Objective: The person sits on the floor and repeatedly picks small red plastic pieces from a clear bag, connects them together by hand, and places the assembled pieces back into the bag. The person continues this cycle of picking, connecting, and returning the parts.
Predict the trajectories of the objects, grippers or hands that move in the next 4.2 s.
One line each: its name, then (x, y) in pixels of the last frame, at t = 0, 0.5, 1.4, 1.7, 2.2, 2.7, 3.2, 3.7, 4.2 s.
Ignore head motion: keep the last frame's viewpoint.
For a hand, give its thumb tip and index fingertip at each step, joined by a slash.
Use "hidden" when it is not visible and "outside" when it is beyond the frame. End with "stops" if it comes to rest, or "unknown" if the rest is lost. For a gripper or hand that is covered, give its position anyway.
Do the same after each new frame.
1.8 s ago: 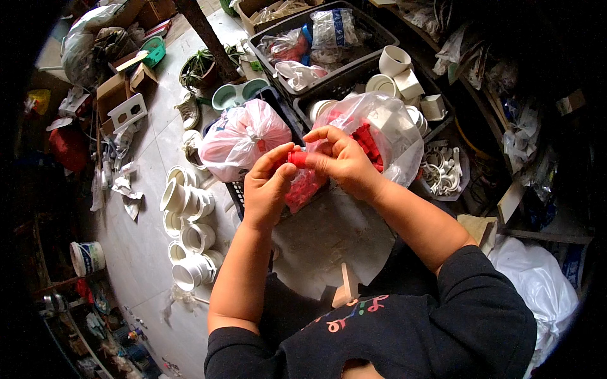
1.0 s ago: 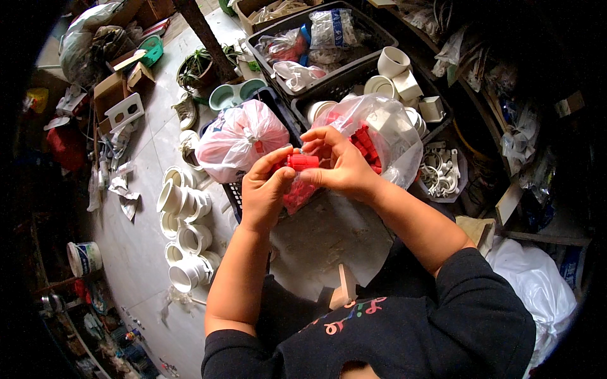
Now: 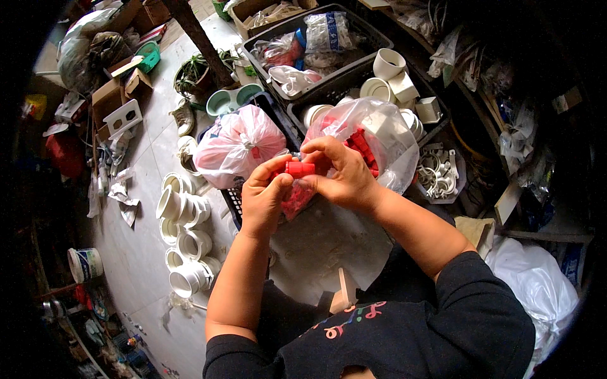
small red threaded plug: (286, 168) (286, 168) (276, 174) (273, 176) (257, 160) (260, 207) (265, 261) (268, 261) (300, 188)
red plastic pipe coupling: hidden hidden hidden hidden hidden hidden (450, 226) (308, 263) (322, 187)
left hand: (289, 175)/(288, 157) (288, 174)/(288, 157) (268, 161)/(279, 159) (260, 151)/(280, 157) (260, 143)/(268, 134) (245, 205)/(262, 191) (257, 267)/(262, 242) (251, 266)/(267, 244) (288, 190)/(299, 169)
right hand: (303, 179)/(305, 146) (307, 169)/(304, 149) (366, 151)/(369, 140) (368, 170)/(365, 168) (355, 180)/(356, 179) (369, 166)/(372, 161) (422, 252)/(441, 208) (311, 283)/(299, 256) (327, 203)/(319, 182)

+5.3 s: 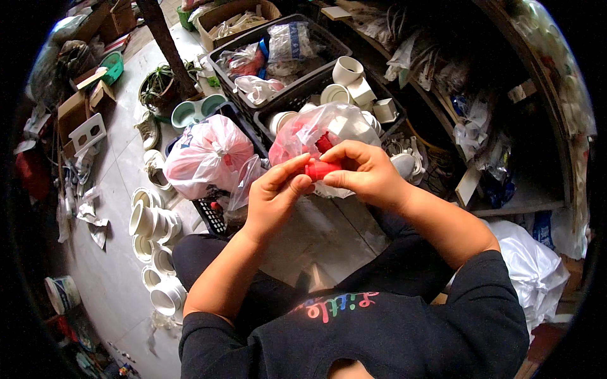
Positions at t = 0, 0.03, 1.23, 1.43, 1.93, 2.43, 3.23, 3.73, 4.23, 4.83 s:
right hand: (327, 179)/(322, 160) (329, 172)/(323, 160) (320, 178)/(319, 155) (323, 179)/(320, 156) (322, 182)/(326, 147) (326, 161)/(324, 154) (321, 175)/(323, 144) (321, 182)/(321, 159) (322, 180)/(321, 157) (320, 187)/(322, 166)

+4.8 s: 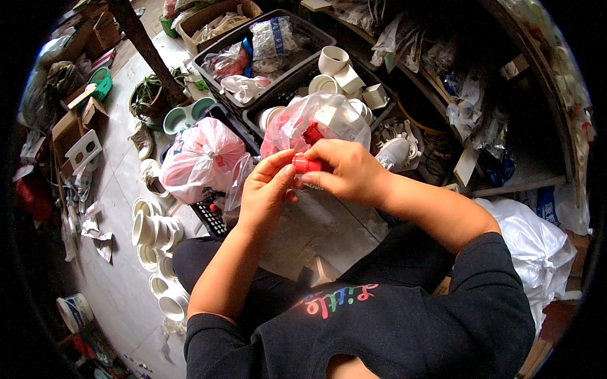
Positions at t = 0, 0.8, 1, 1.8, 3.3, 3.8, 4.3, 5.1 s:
small red threaded plug: (295, 163) (295, 165) (296, 164) hidden (280, 168) (289, 164) (293, 161) (287, 160)
red plastic pipe coupling: (309, 165) (308, 166) (310, 164) (318, 147) hidden hidden hidden hidden
red plastic pipe coupling: hidden hidden hidden hidden (315, 155) (298, 161) (315, 154) (307, 155)
left hand: (291, 165)/(292, 153) (292, 168)/(295, 155) (292, 168)/(295, 156) (298, 177)/(294, 156) (279, 171)/(278, 156) (289, 170)/(292, 152) (285, 166)/(288, 149) (280, 162)/(288, 148)
right hand: (309, 179)/(309, 158) (308, 179)/(309, 158) (310, 178)/(311, 161) (315, 154)/(318, 150) (313, 151)/(324, 146) (296, 170)/(296, 158) (312, 165)/(310, 149) (314, 165)/(301, 144)

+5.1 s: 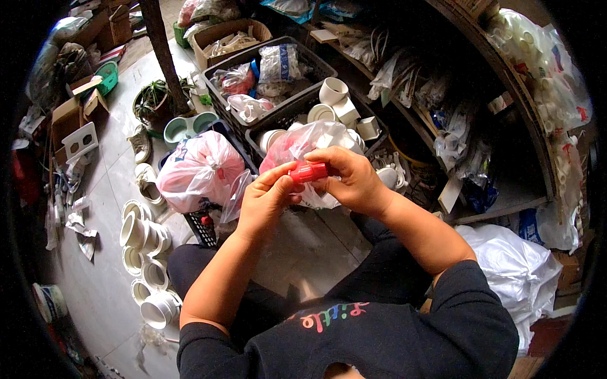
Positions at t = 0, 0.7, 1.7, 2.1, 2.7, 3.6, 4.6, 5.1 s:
small red threaded plug: (293, 175) (291, 177) (293, 175) (277, 168) (273, 167) (271, 160) (302, 181) (302, 182)
left hand: (288, 175)/(294, 165) (285, 176)/(292, 167) (290, 181)/(291, 165) (269, 168)/(276, 157) (262, 161)/(272, 160) (263, 156)/(270, 153) (299, 186)/(302, 171) (303, 192)/(304, 172)
right hand: (318, 181)/(310, 161) (318, 182)/(313, 167) (314, 184)/(312, 169) (321, 178)/(307, 173) (325, 177)/(321, 172) stops

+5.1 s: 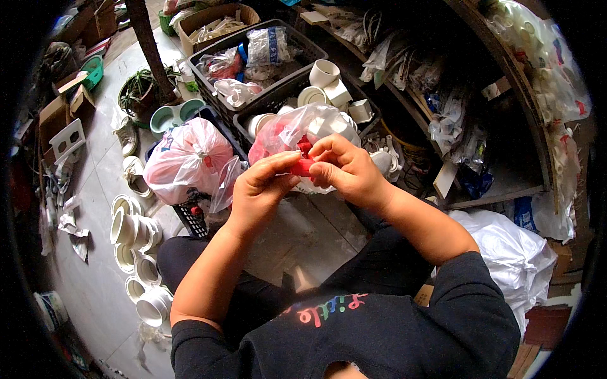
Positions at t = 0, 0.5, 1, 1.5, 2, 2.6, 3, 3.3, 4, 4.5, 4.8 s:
small red threaded plug: (294, 168) (293, 166) (282, 158) (247, 149) (245, 149) (255, 151) (258, 153) (261, 152) (262, 154) (264, 154) (273, 159)
red plastic pipe coupling: (306, 168) (303, 167) (301, 159) (266, 149) (261, 152) (271, 152) (274, 155) (271, 155) (278, 156) (280, 156) (285, 160)
left hand: (295, 179)/(295, 156) (290, 175)/(291, 155) (281, 165)/(281, 147) (243, 152)/(247, 137) (242, 152)/(246, 139) (250, 154)/(253, 140) (254, 156)/(257, 143) (257, 158)/(260, 143) (259, 158)/(261, 144) (262, 159)/(264, 144) (273, 167)/(274, 154)
right hand: (312, 170)/(311, 160) (306, 165)/(306, 174) (294, 165)/(294, 143) (265, 147)/(265, 138) (255, 158)/(256, 138) (265, 154)/(269, 129) (273, 150)/(275, 134) (275, 160)/(276, 135) (280, 146)/(277, 136) (275, 168)/(280, 141) (280, 164)/(281, 166)

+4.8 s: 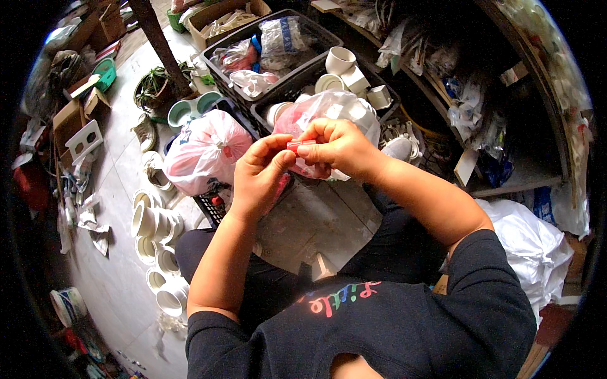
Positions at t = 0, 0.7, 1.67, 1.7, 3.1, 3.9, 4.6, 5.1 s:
red plastic pipe coupling: (303, 146) (350, 253) hidden hidden hidden hidden hidden hidden
red plastic pipe coupling: hidden hidden hidden hidden hidden hidden (321, 126) (351, 116)
large clear bag of red couplings: (327, 130) (327, 130) (329, 130) (327, 130) (326, 127) (316, 137) (322, 133) (322, 133)
small clear bag of red plugs: (280, 187) (280, 187) (280, 187) (280, 187) (280, 187) (260, 184) (260, 193) (262, 190)
left hand: (290, 153)/(291, 141) (358, 232)/(349, 209) (307, 172)/(313, 164) (305, 169)/(309, 164) (298, 158)/(305, 157) (239, 169)/(241, 167) (261, 184)/(259, 176) (261, 180)/(260, 175)
right hand: (298, 150)/(299, 153) (366, 255)/(349, 249) (339, 159)/(321, 142) (343, 167)/(325, 147) (351, 164)/(342, 160) (300, 141)/(290, 135) (313, 131)/(305, 128) (353, 108)/(345, 109)

